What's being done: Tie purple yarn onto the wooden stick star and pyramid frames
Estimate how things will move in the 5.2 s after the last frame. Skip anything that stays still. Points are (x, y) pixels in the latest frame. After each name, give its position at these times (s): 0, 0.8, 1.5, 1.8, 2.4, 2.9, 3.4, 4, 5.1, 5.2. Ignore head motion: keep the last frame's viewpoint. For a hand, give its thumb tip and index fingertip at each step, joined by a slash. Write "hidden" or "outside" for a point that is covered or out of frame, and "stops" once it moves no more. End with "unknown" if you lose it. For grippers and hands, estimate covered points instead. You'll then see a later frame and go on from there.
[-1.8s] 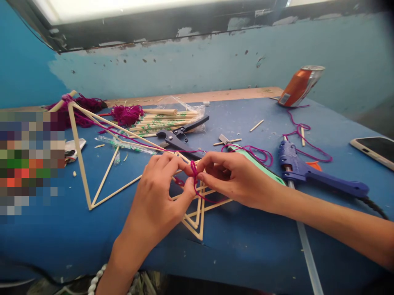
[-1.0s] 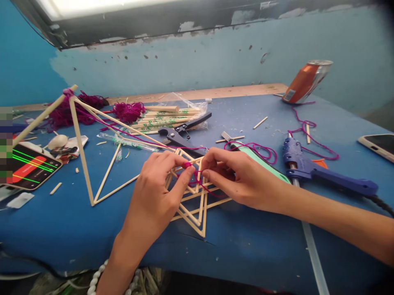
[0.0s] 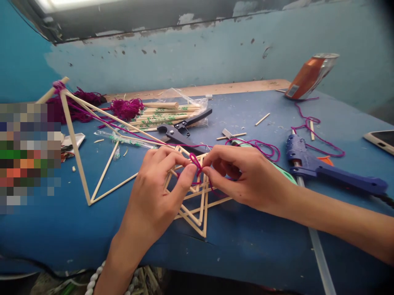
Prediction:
purple yarn strand: (196, 166) (200, 164) (200, 163) (200, 163) (200, 166) (202, 170) (199, 171) (199, 170) (204, 166) (206, 162)
left hand: (192, 166)/(192, 173) (191, 170)/(196, 174) (194, 171)/(196, 170) (196, 169)/(198, 170) (193, 166)/(196, 171) (194, 169)/(196, 172) (187, 168)/(191, 171) (184, 167)/(188, 171) (184, 166)/(188, 170) (179, 165)/(184, 167)
right hand: (206, 171)/(206, 174) (205, 168)/(209, 173) (206, 166)/(207, 172) (204, 166)/(206, 170) (205, 164)/(201, 169) (205, 176)/(211, 177) (213, 180)/(212, 181) (216, 174)/(219, 178) (208, 160)/(213, 166) (219, 143)/(222, 151)

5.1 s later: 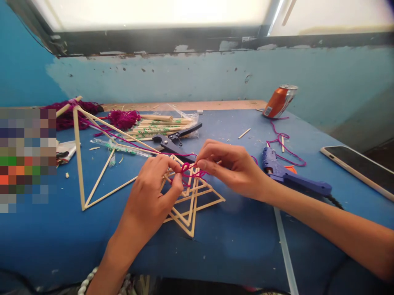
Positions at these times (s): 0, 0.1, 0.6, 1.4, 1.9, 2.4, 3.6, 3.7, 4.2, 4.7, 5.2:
wooden stick star frame: (188, 197) (187, 196) (185, 195) (183, 200) (185, 196) (185, 194) (186, 197) (186, 200) (185, 206) (187, 204) (184, 216)
purple yarn strand: (192, 171) (194, 168) (195, 161) (186, 172) (198, 177) (204, 175) (220, 172) (220, 173) (198, 176) (205, 171) (194, 179)
left hand: (176, 172)/(179, 175) (172, 171)/(176, 173) (170, 171)/(173, 175) (180, 175)/(182, 179) (172, 172)/(173, 176) (172, 173)/(173, 178) (167, 175)/(165, 178) (165, 175)/(165, 177) (170, 180)/(171, 173) (179, 190)/(183, 191) (176, 191)/(178, 198)
right hand: (195, 166)/(199, 172) (203, 153)/(206, 159) (216, 134)/(217, 140) (197, 178)/(196, 182) (235, 183)/(252, 183) (252, 166)/(273, 166) (297, 80)/(297, 79) (259, 114)/(255, 112) (192, 159)/(198, 167) (211, 150)/(208, 152) (190, 195)/(186, 192)

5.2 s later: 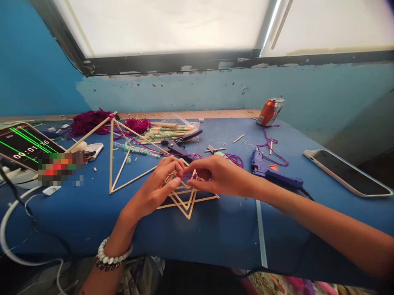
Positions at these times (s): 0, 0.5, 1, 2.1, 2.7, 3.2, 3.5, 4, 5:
wooden stick star frame: (186, 193) (185, 189) (182, 186) (179, 186) (179, 187) (180, 188) stops
purple yarn strand: (193, 170) (207, 167) (215, 168) (183, 174) (179, 180) (177, 179) (177, 179) (177, 177) (177, 175)
left hand: (181, 176)/(182, 182) (172, 170)/(174, 175) (166, 162)/(172, 167) (173, 177)/(173, 175) (171, 175)/(172, 175) stops
right hand: (190, 181)/(187, 179) (222, 156)/(230, 174) (247, 122)/(248, 133) (176, 169)/(178, 171) (176, 165)/(182, 168) (179, 176)/(175, 176) (179, 176)/(179, 176) (183, 173)/(180, 174) (180, 173)/(175, 175)

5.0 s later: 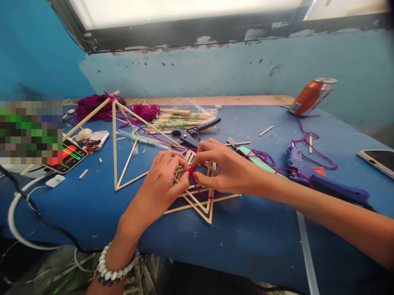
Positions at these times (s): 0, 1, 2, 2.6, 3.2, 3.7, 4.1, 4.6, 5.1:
right hand: (197, 172)/(191, 174) (199, 167)/(199, 170) (202, 168)/(197, 170) (200, 168)/(199, 171) (202, 171)/(201, 173) (204, 165)/(200, 168) (198, 171)/(196, 173) (209, 179)/(210, 180) (209, 175)/(210, 178)

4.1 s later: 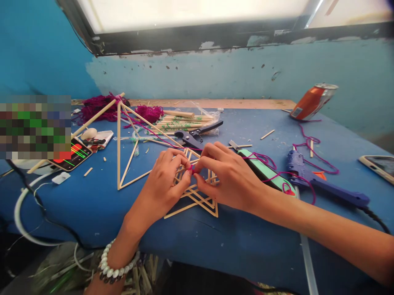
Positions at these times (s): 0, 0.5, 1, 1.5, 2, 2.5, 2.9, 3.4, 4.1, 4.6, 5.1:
left hand: (188, 170)/(190, 173) (185, 169)/(186, 172) (189, 172)/(192, 171) (183, 165)/(186, 169) (188, 166)/(189, 168) (186, 165)/(188, 167) (187, 167)/(189, 169) (190, 171)/(190, 173) (193, 174)/(194, 174) (183, 169)/(184, 174) (178, 169)/(183, 183)
right hand: (200, 172)/(198, 174) (211, 179)/(213, 181) (211, 176)/(212, 178) (212, 183)/(211, 185) (195, 174)/(196, 174) (191, 171)/(190, 173) (194, 171)/(191, 175) (204, 171)/(200, 171) (206, 160)/(204, 166) (205, 174)/(205, 181) (206, 166)/(205, 171)

